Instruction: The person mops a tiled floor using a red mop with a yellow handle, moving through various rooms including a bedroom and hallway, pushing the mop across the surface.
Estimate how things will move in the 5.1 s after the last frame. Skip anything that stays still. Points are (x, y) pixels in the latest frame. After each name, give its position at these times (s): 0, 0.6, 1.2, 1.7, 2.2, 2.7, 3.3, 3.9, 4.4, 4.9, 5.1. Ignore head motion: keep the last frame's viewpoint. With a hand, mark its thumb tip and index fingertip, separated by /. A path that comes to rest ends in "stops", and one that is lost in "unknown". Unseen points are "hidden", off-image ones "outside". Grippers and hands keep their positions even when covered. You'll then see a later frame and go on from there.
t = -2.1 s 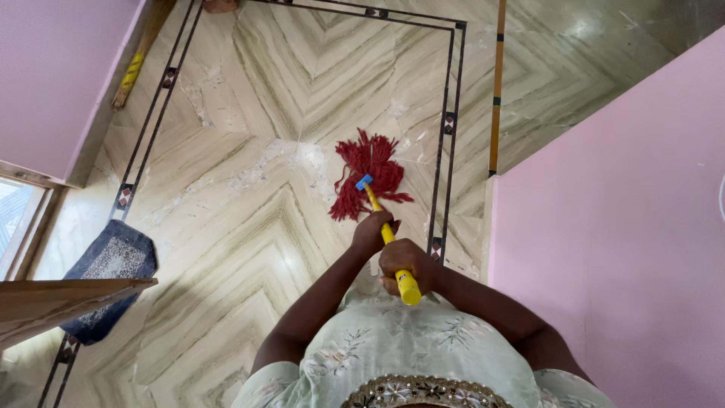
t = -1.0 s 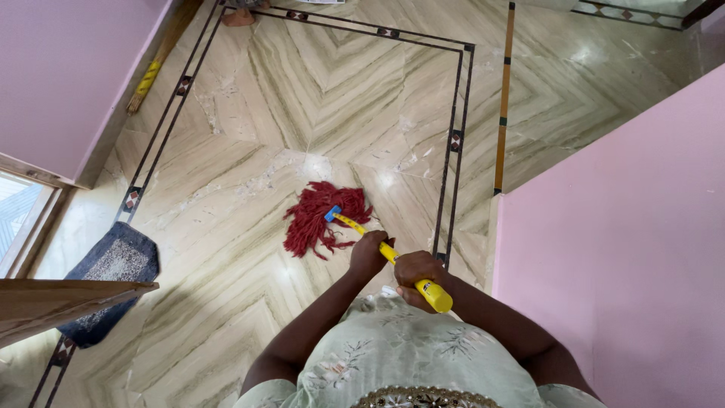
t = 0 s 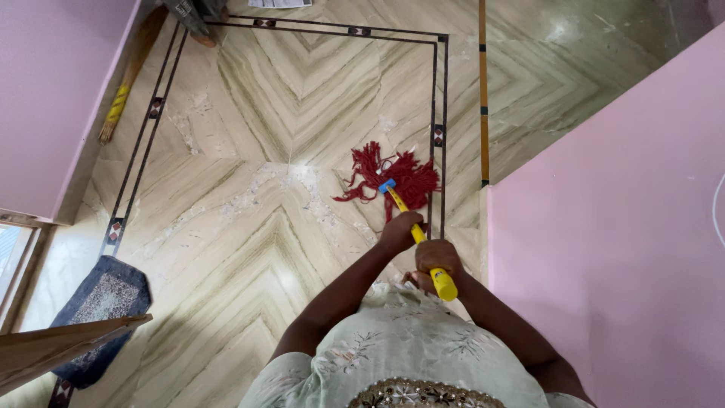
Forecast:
red string mop with yellow handle: (398, 201) (382, 150) (411, 163) (340, 181) (359, 171) (348, 174) (348, 173) (354, 157) (361, 164) (344, 168) (349, 177)
left hand: (427, 229)/(419, 226) (409, 179)/(401, 181) (438, 192)/(430, 194) (387, 198)/(379, 202) (398, 197)/(390, 199) (387, 202)/(378, 203) (391, 192)/(382, 195) (390, 185)/(382, 186) (391, 189)/(382, 191) (379, 203)/(372, 204) (388, 206)/(379, 208)
right hand: (413, 272)/(427, 272) (419, 214)/(430, 208) (456, 228)/(471, 223) (409, 223)/(424, 219) (395, 231)/(407, 229) (385, 241)/(400, 234) (393, 219)/(410, 217) (387, 220)/(397, 215) (385, 228)/(398, 221) (380, 249)/(393, 239) (391, 245)/(403, 239)

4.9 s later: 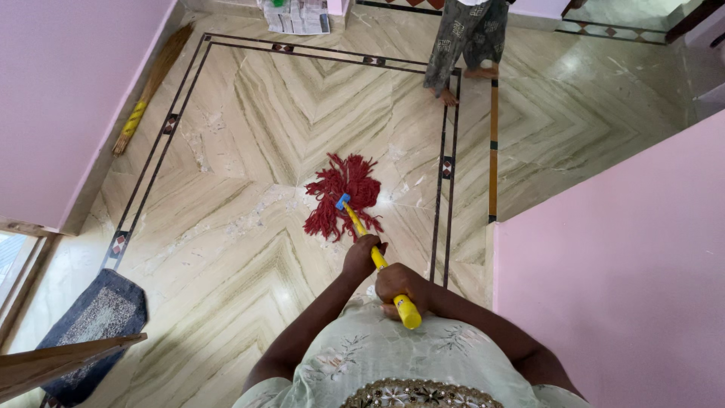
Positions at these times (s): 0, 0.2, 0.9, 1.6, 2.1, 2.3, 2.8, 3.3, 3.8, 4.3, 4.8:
red string mop with yellow handle: (352, 215) (357, 225) (365, 223) (355, 196) (363, 223) (364, 220) (341, 192) (282, 261) (240, 205) (209, 210) (197, 126)
left hand: (386, 247)/(378, 247) (394, 251)/(385, 253) (400, 249)/(391, 251) (389, 220)/(381, 222) (404, 239)/(393, 242) (404, 227)/(394, 231) (373, 214)/(364, 216) (347, 256)/(339, 263) (292, 217)/(286, 222) (278, 204)/(274, 212) (251, 138)/(246, 146)
right hand: (384, 310)/(398, 301) (396, 308)/(409, 304) (401, 305)/(415, 300) (390, 271)/(401, 266) (412, 285)/(430, 281) (414, 260)/(432, 257) (366, 262)/(380, 256) (353, 296)/(370, 285) (273, 264)/(284, 258) (260, 214)/(274, 205) (224, 133)/(230, 124)

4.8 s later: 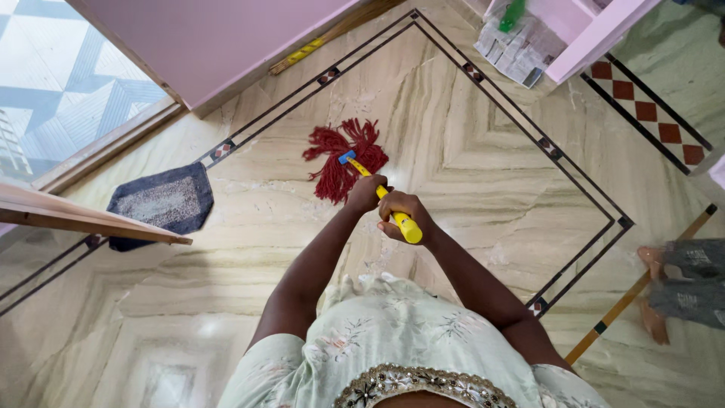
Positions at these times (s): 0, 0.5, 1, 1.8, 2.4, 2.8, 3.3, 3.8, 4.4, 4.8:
red string mop with yellow handle: (358, 167) (364, 145) (350, 78) (350, 30) (328, 13) (308, 43) (270, 11) (248, 32) outside (245, 38)
left hand: (392, 189)/(382, 190) (396, 171)/(393, 168) (388, 126)/(382, 123) (382, 73)/(376, 76) (361, 39)/(357, 39) (348, 49)/(346, 53) (317, 31)/(314, 35) (290, 28)/(289, 34) outside/(249, 4) (256, 27)/(260, 36)
right hand: (379, 227)/(391, 222) (397, 190)/(413, 187) (384, 122)/(394, 114) (382, 61)/(391, 53) (391, 11)/outside outside outside outside outside outside

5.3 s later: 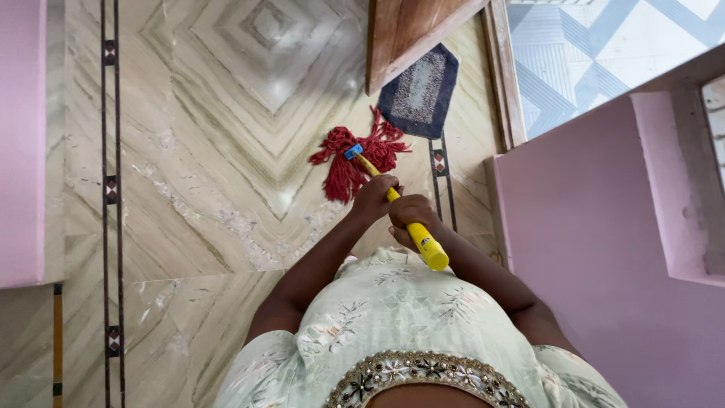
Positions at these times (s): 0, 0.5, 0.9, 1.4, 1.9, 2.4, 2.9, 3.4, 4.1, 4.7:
red string mop with yellow handle: (365, 163) (329, 118) (323, 50) (345, 38) (349, 29) outside outside outside outside outside
wooden door: (410, 31) (410, 31) (410, 31) outside outside outside stops
left hand: (403, 190)/(393, 192) (372, 153)/(363, 153) (357, 99)/(353, 95) (378, 57)/(368, 59) (387, 42)/(378, 46) (399, 39)/(386, 46) (380, 27)/(368, 32) (382, 5)/(369, 9) outside outside
right hand: (390, 228)/(402, 225) (344, 179)/(357, 177) (374, 108)/(344, 73) outside outside (438, 16)/outside (372, 20)/(389, 11) outside outside outside

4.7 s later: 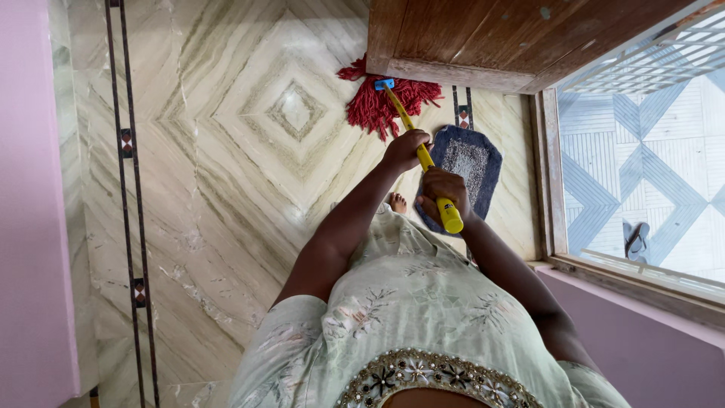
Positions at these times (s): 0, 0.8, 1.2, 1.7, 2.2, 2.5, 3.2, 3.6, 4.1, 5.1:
red string mop with yellow handle: (395, 102) (351, 87) (345, 87) (288, 34) (219, 11) (214, 24) outside outside outside outside
left hand: (433, 146)/(425, 145) (391, 108)/(377, 115) (393, 104)/(383, 112) (345, 68)/(333, 72) (290, 59)/(285, 61) (288, 70)/(281, 69) (248, 15)/(239, 17) outside outside outside
right hand: (417, 195)/(431, 200) (397, 140)/(412, 139) (416, 133)/(425, 123) (341, 87)/(352, 79) (271, 82)/(277, 71) (261, 73)/(266, 65) (216, 20)/(219, 10) outside outside outside

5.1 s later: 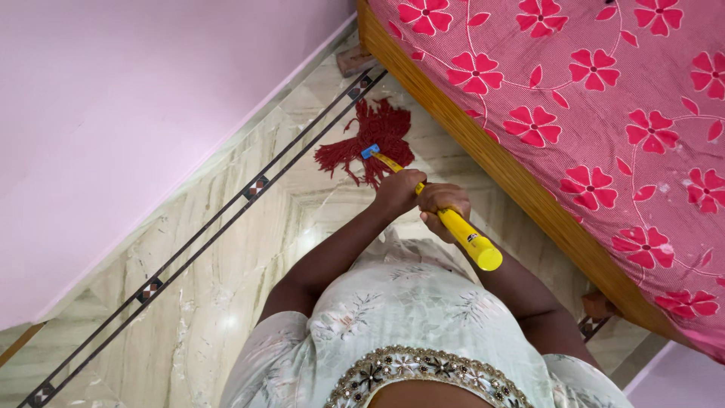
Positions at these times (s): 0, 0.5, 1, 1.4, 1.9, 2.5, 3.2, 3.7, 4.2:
red string mop with yellow handle: (386, 162) (343, 104) (366, 86) (331, 70) (339, 93) (291, 128) (232, 199) (192, 192) (153, 203)
left hand: (427, 191)/(421, 186) (392, 142)/(382, 145) (415, 109)/(407, 109) (382, 98)/(374, 103) (388, 93)/(380, 96) (346, 116)/(340, 123) (292, 162)/(287, 164) (232, 151)/(224, 150) (201, 169)/(194, 169)
right hand: (419, 210)/(433, 215) (383, 169)/(392, 167) (429, 120)/(438, 115) (403, 121)/(405, 114) (403, 103)/(411, 93) (362, 132)/(367, 117) (301, 170)/(302, 158) (220, 148)/(218, 135) (194, 148)/(188, 142)

